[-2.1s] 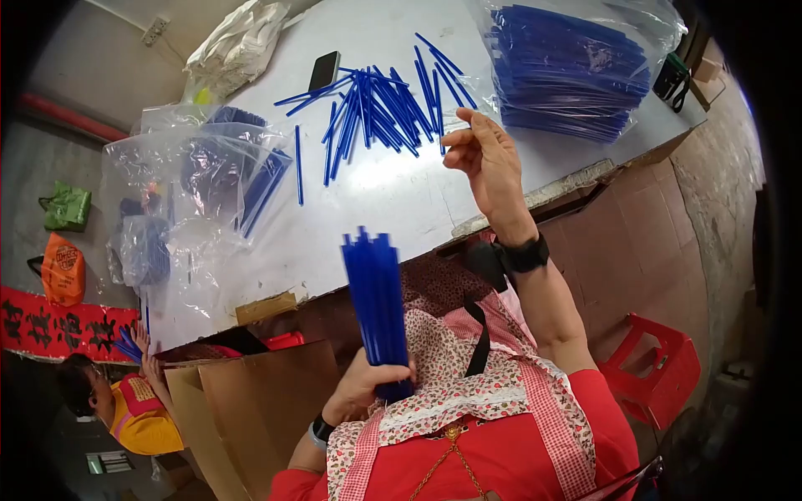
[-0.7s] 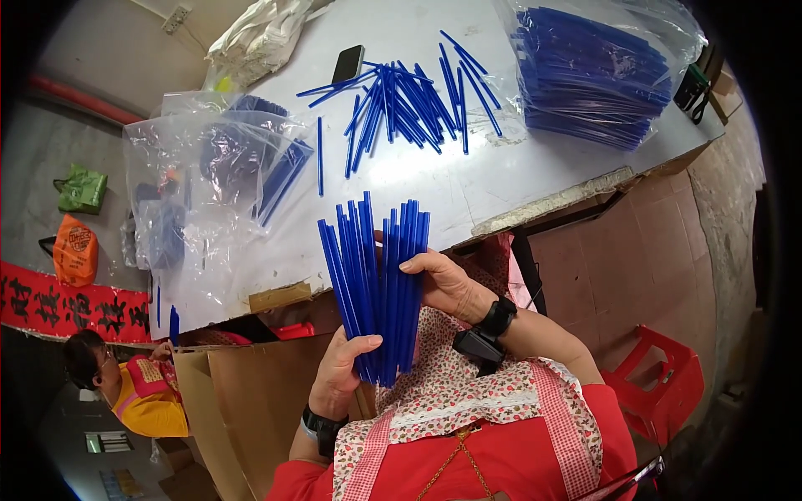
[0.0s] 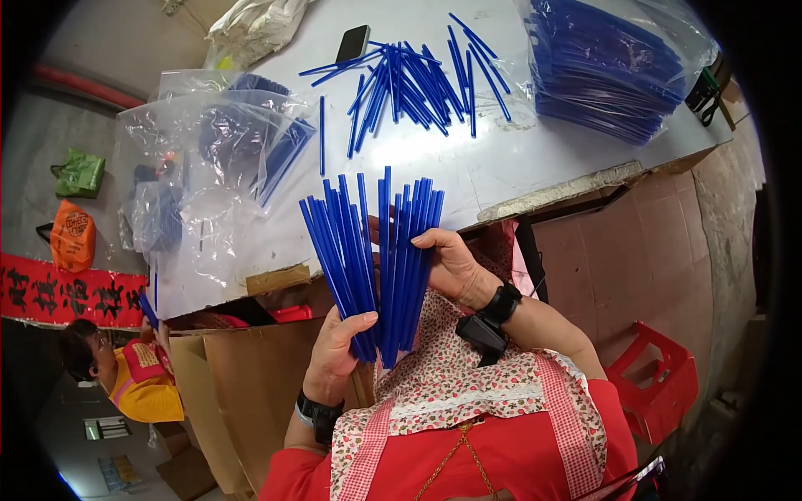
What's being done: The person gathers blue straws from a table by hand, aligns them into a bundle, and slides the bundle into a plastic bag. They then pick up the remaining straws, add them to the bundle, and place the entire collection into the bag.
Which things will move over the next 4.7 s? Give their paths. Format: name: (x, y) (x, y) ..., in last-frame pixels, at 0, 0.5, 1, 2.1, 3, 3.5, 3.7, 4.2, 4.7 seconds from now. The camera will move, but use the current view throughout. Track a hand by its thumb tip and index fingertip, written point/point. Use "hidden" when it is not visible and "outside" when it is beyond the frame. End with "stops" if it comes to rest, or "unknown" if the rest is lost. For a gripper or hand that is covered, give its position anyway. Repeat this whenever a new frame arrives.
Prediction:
thick bundle of blue straws: (375, 269) (386, 283) (403, 280) (378, 268) (377, 266) (379, 266) (404, 268) (434, 265) (434, 324)
left hand: (373, 315)/(377, 283) (420, 327)/(422, 303) (432, 337)/(420, 308) (399, 310)/(402, 284) (385, 305)/(389, 277) (405, 306)/(400, 278) (422, 309)/(412, 279) (443, 328)/(446, 312) (443, 311)/(456, 286)
right hand: (419, 242)/(382, 209) (375, 267)/(360, 237) (382, 247)/(377, 210) (387, 263)/(372, 247) (397, 254)/(381, 240) (392, 252)/(380, 242) (399, 250)/(390, 244) (436, 170)/(424, 159) (400, 258)/(404, 250)

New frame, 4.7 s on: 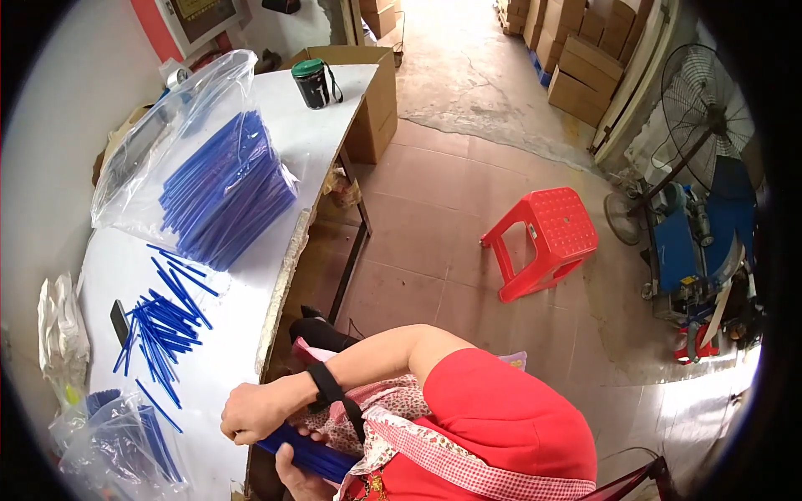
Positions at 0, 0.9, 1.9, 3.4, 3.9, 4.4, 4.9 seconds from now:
thick bundle of blue straws: (305, 452) (296, 420) (278, 448) (77, 255) (181, 156) hidden hidden
left hand: (289, 444)/(288, 422) (285, 463)/(285, 427) (287, 461)/(282, 443) (98, 317)/(80, 293) (159, 186)/(159, 135) (74, 459)/(72, 455) (148, 477)/(140, 469)
right hand: (241, 442)/(242, 435) (225, 387)/(237, 383) (243, 398)/(229, 413) (281, 342)/(267, 333) (328, 350)/(317, 348) (322, 375)/(314, 374) (314, 378)/(311, 377)

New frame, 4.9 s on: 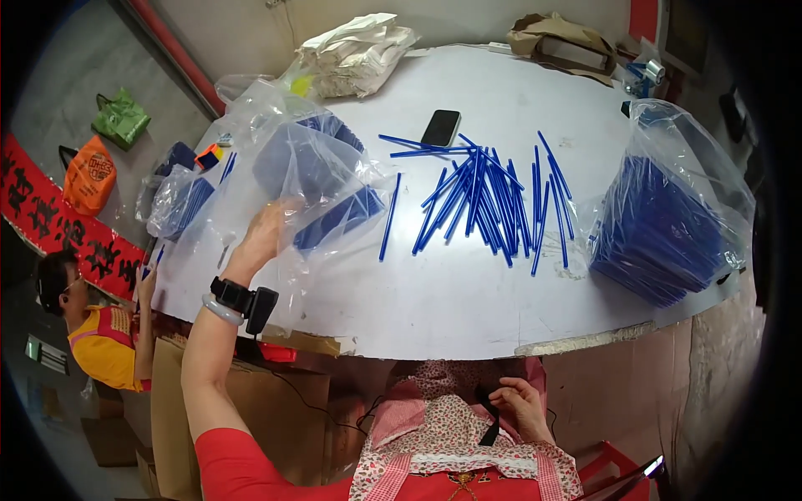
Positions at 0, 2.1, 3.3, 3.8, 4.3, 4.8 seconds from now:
thin bundle of blue straws: (338, 219) (142, 114) (471, 388) (472, 384) (471, 383) (464, 382)
clear plastic bag: (313, 207) (291, 277) stops
left hand: (290, 220)/(295, 207) (153, 139)/(142, 118) (468, 423)/(489, 391) (463, 420)/(488, 384) (467, 416)/(485, 382) (467, 410)/(475, 381)
right hand: (507, 389)/(503, 381) (504, 401)/(500, 388) (503, 370)/(486, 342) (512, 367)/(495, 338) (508, 368)/(493, 336) (488, 368)/(479, 347)

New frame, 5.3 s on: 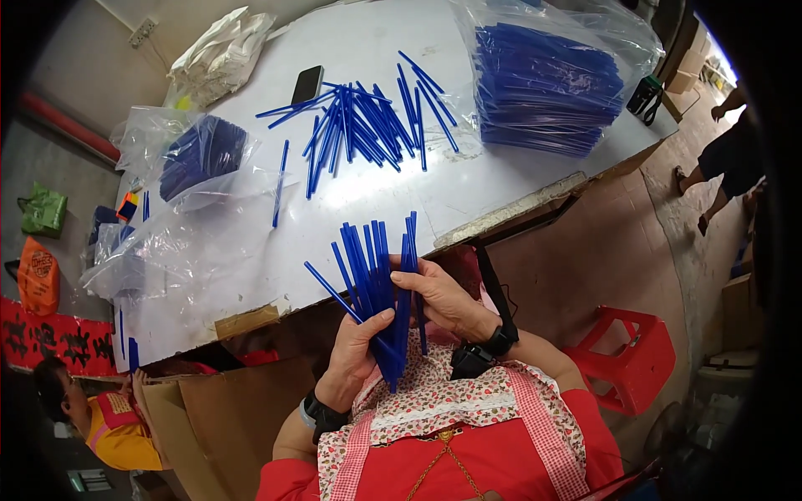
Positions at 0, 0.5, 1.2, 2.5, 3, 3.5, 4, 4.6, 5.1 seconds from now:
thin bundle of blue straws: (381, 298) (364, 288) (322, 168) (384, 288) (394, 283) (408, 288) (430, 294) (373, 285) (367, 287)
left hand: (391, 310)/(392, 293) (377, 295)/(381, 282) (343, 182)/(346, 176) (371, 297)/(383, 284) (384, 301)/(393, 286) (420, 322)/(418, 312) (427, 352)/(422, 339) (383, 323)/(389, 306) (368, 324)/(377, 303)
right hand: (397, 273)/(383, 261) (402, 257)/(388, 249) (448, 227)/(432, 215) (406, 236)/(377, 239) (398, 245)/(371, 245) (385, 266)/(375, 248) (468, 184)/(431, 172) (396, 234)/(359, 232) (398, 234)/(361, 233)

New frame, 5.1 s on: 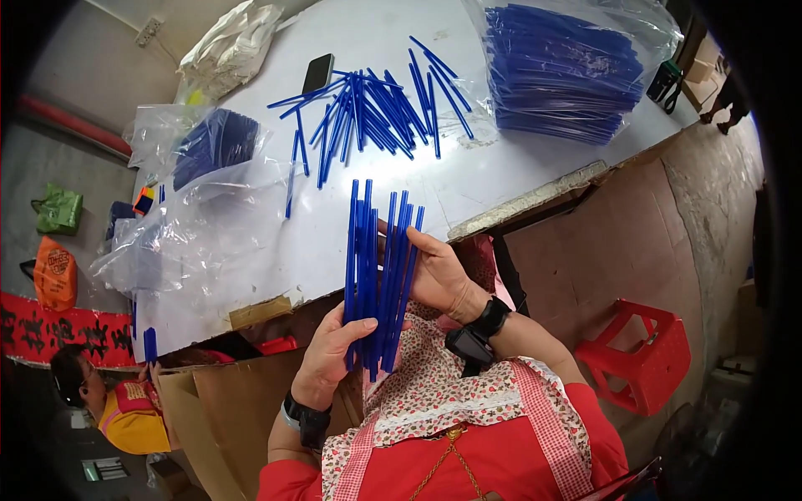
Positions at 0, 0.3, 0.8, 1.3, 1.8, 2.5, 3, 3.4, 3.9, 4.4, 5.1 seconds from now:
thin bundle of blue straws: (377, 281) (379, 277) (379, 275) (384, 277) (359, 286) (380, 292) (364, 244) (359, 254) stops
left hand: (377, 319)/(387, 296) (381, 316)/(384, 292) (378, 311)/(381, 289) (405, 316)/(405, 298) (371, 316)/(382, 298) (374, 328)/(382, 311) (378, 310)/(380, 281) (384, 323)/(388, 303) (381, 323)/(387, 301) (384, 323)/(390, 306) (375, 320)/(381, 304)
right hand: (409, 226)/(371, 225) (413, 223)/(376, 220) (415, 220)/(375, 217) (364, 261)/(357, 239) (389, 231)/(359, 225) (382, 285)/(359, 257) (348, 273)/(330, 256) (363, 239)/(343, 227) (388, 242)/(344, 229) (375, 252)/(341, 244) (375, 238)/(353, 218)

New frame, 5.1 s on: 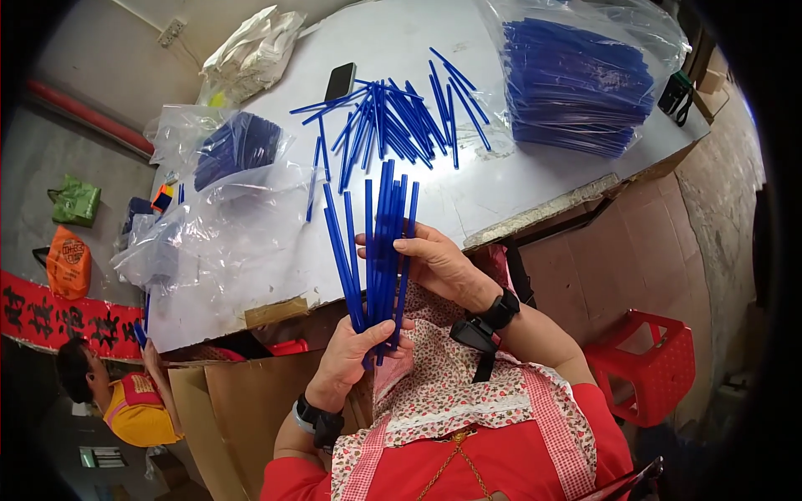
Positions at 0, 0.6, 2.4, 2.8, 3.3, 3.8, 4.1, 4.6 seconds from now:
thin bundle of blue straws: (378, 261) (377, 264) (486, 142) (376, 220) (347, 230) stops
left hand: (390, 323)/(397, 308) (386, 319)/(395, 304) (501, 250)/(488, 250) (406, 291)/(414, 289) (369, 288)/(386, 285) (374, 282)/(379, 276) (378, 282)/(367, 265) (366, 283)/(364, 272)
right hand: (394, 243)/(373, 223) (400, 247)/(377, 224) (539, 147)/(512, 101) (377, 183)/(360, 167) (349, 198)/(336, 188) (340, 201)/(330, 180) (335, 203)/(325, 183) (338, 205)/(324, 183)

